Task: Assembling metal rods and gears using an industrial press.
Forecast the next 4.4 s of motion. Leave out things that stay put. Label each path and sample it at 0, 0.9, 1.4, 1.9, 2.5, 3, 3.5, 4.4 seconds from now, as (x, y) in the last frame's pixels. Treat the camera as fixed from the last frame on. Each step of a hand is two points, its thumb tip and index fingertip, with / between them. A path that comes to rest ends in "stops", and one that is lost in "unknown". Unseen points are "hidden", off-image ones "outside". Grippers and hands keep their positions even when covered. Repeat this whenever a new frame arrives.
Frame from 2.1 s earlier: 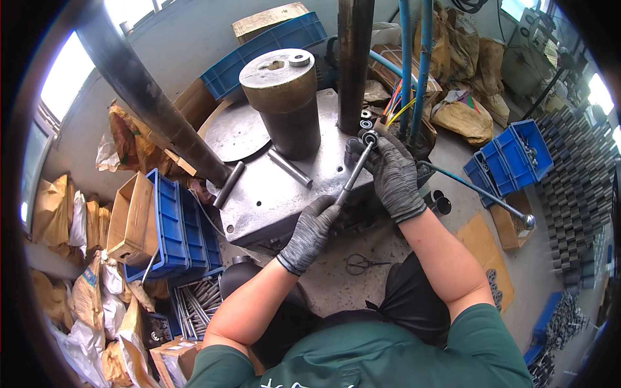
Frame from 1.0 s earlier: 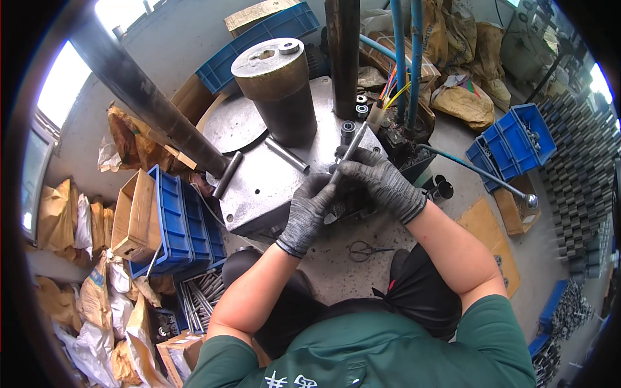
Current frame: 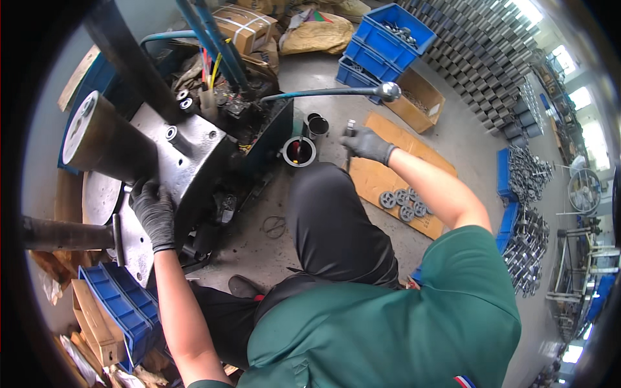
steel shaft with collar: (349, 145) (410, 194) (409, 205) (408, 212) (404, 207) (402, 206) (416, 193) hidden
left hand: (159, 189)/(154, 186) (147, 190)/(140, 188) (147, 188)/(141, 187) (146, 188)/(139, 187) (144, 193)/(138, 192) (152, 195)/(147, 194) (159, 188)/(155, 188) (160, 184)/(157, 180)
right hand: (340, 141)/(342, 142) (418, 186)/(416, 191) (414, 194)/(412, 199) (410, 205)/(409, 208) (397, 200)/(399, 198) (396, 195)/(411, 197) (402, 194)/(398, 198) (383, 171)/(382, 165)

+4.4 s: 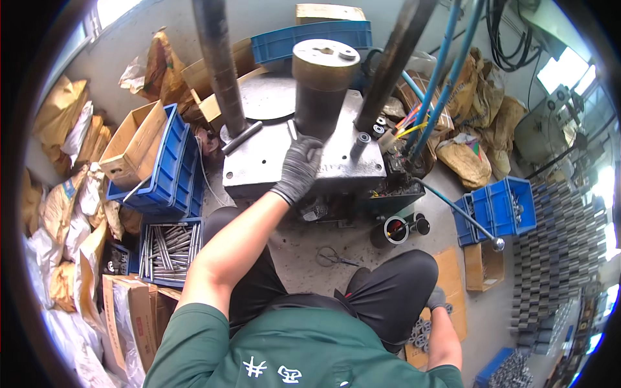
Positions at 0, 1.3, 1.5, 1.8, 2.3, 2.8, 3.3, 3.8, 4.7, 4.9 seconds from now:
steel shaft with collar: hidden (314, 199) (310, 193) (306, 185) (302, 174) (294, 11) (312, 11) (318, 14) (324, 13) (328, 13)
grey metal gear: hidden (337, 238) (329, 227) (321, 214) (314, 205) (308, 45) (316, 45) (320, 45) (323, 47) (327, 48)
shiny steel sleeve tube: (293, 132) (288, 142) (284, 136) (286, 137) (289, 116) outside outside outside outside outside
blue press lever with ball knob: (460, 210) (441, 201) (437, 199) (441, 201) (445, 198) (449, 200) (452, 200) (439, 200) (433, 215) (435, 216)
left hand: (315, 152)/(315, 147) (333, 207)/(333, 217) (326, 198)/(327, 205) (316, 188)/(321, 192) (317, 183)/(314, 176) (313, 27)/(312, 23) (325, 26)/(321, 25) (329, 25)/(323, 25) stops
right hand: (419, 288)/(421, 284) (465, 221)/(471, 199) (456, 224)/(469, 197) (462, 223)/(464, 208) (469, 219)/(465, 214) (466, 220)/(463, 199) (465, 220)/(464, 204) (454, 242)/(451, 224) (445, 260)/(447, 257) (445, 259)/(448, 257)

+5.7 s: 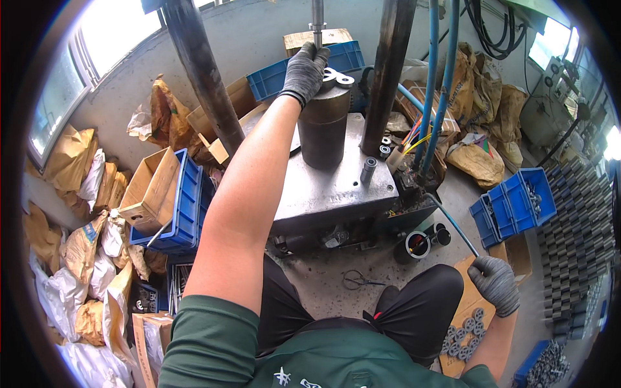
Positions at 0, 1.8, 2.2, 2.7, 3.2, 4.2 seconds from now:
steel shaft with collar: (318, 41) (318, 50) (319, 53) stops
shiny steel sleeve tube: (317, 11) (318, 23) (318, 27) stops
right hand: (472, 271)/(477, 268) (480, 266)/(474, 255) (475, 277)/(473, 273) (479, 269)/(473, 262) (480, 267)/(473, 257) (483, 258)/(477, 249)

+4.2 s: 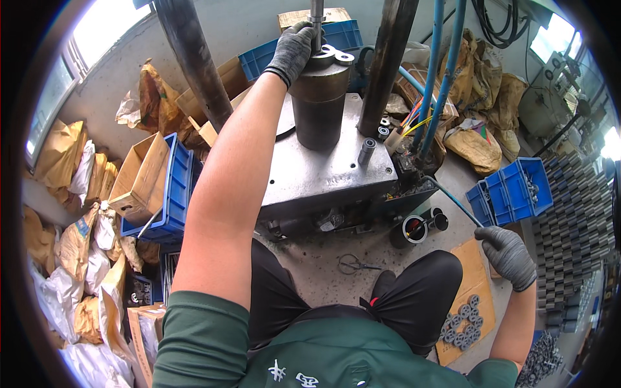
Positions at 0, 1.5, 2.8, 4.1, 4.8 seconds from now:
steel shaft with collar: (317, 35) (323, 34) (323, 34) (315, 31) (296, 9)
grey metal gear: (321, 54) (332, 55) (332, 55) (320, 57) (318, 29)
shiny steel sleeve tube: (317, 8) outside outside outside outside
blue press lever with ball knob: (459, 205) (486, 163) (507, 216) stops
small steel bearing: hidden hidden (381, 203) hidden (332, 57)
left hand: (314, 28)/(323, 30) (311, 39)/(303, 25) (376, 189)/(375, 175) (311, 15)/(320, 27) outside/(286, 9)
right hand: (484, 247)/(478, 237) (510, 114)/(512, 115) (386, 221)/(389, 194) (349, 65)/(350, 54) (329, 63)/(335, 47)

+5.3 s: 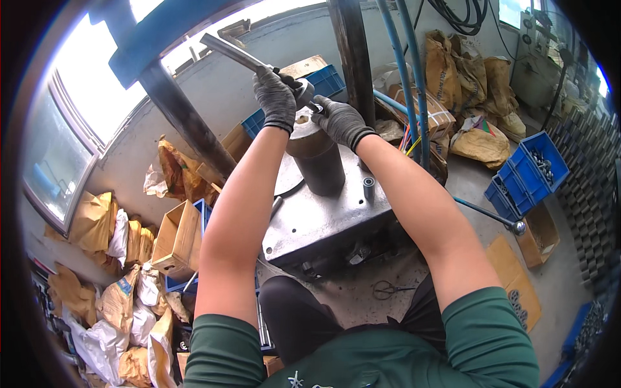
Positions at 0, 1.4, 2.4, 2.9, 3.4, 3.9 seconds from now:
steel shaft with collar: (283, 81) (299, 84) stops
shiny steel sleeve tube: (233, 52) (263, 26) (280, 32) stops
blue press lever with ball knob: (477, 209) (463, 161) (463, 199) (464, 206) (469, 221) (466, 212)
left hand: (255, 63)/(273, 71) (281, 48)/(291, 60) (287, 44)/(298, 58) stops
right hand: (316, 117)/(318, 101) (463, 102)/(470, 89) (496, 204)/(485, 191) (494, 233)/(485, 223) (489, 265)/(488, 261) (494, 236)/(488, 227)

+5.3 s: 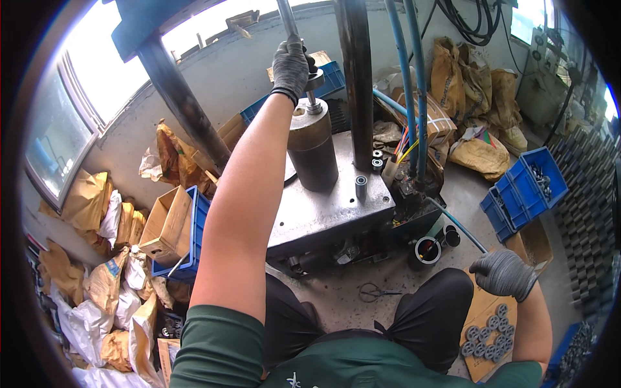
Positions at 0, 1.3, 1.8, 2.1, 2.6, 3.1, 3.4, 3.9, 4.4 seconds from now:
steel shaft with collar: (304, 76) (305, 76) (306, 77) (305, 77) (290, 87) (336, 233) (343, 243) (342, 233) (371, 212)
grey metal gear: (312, 81) (313, 81) (313, 81) (313, 81) (307, 95) (346, 242) (356, 256) (354, 259) (375, 244)
shiny steel sleeve tube: (287, 18) (289, 24) (290, 26) (290, 28) (241, 49) (308, 200) (304, 195) stops
blue press lever with ball knob: (462, 227) (464, 226) (462, 221) (466, 190) (469, 169) (453, 208) (470, 213) stops
small steel bearing: (314, 109) (314, 109) (314, 109) (314, 109) (349, 199) (371, 262) (379, 282) (378, 285) (387, 277)
left hand: (294, 33)/(304, 48) (295, 34)/(304, 50) (294, 36)/(305, 50) (294, 36)/(304, 50) (276, 68)/(296, 77) (320, 210)/(330, 217) (323, 218)/(339, 230) (323, 213)/(346, 217) (366, 259)/(364, 237)
right hand: (480, 271)/(477, 266) (480, 272)/(475, 266) (481, 257)/(476, 250) (494, 149)/(494, 143) (487, 116)/(488, 113) (463, 230)/(460, 218) (382, 236)/(379, 222) (372, 236)/(353, 249) (395, 222)/(364, 233)

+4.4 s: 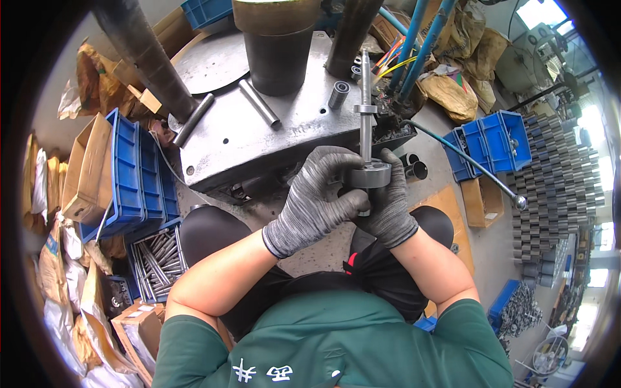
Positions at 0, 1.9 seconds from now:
steel shaft with collar: (366, 131) (449, 323)
grey metal gear: (368, 175) (461, 336)
left hand: (362, 197)/(358, 166) (358, 218)/(359, 210)
right hand: (390, 148)/(348, 157) (459, 328)/(462, 320)

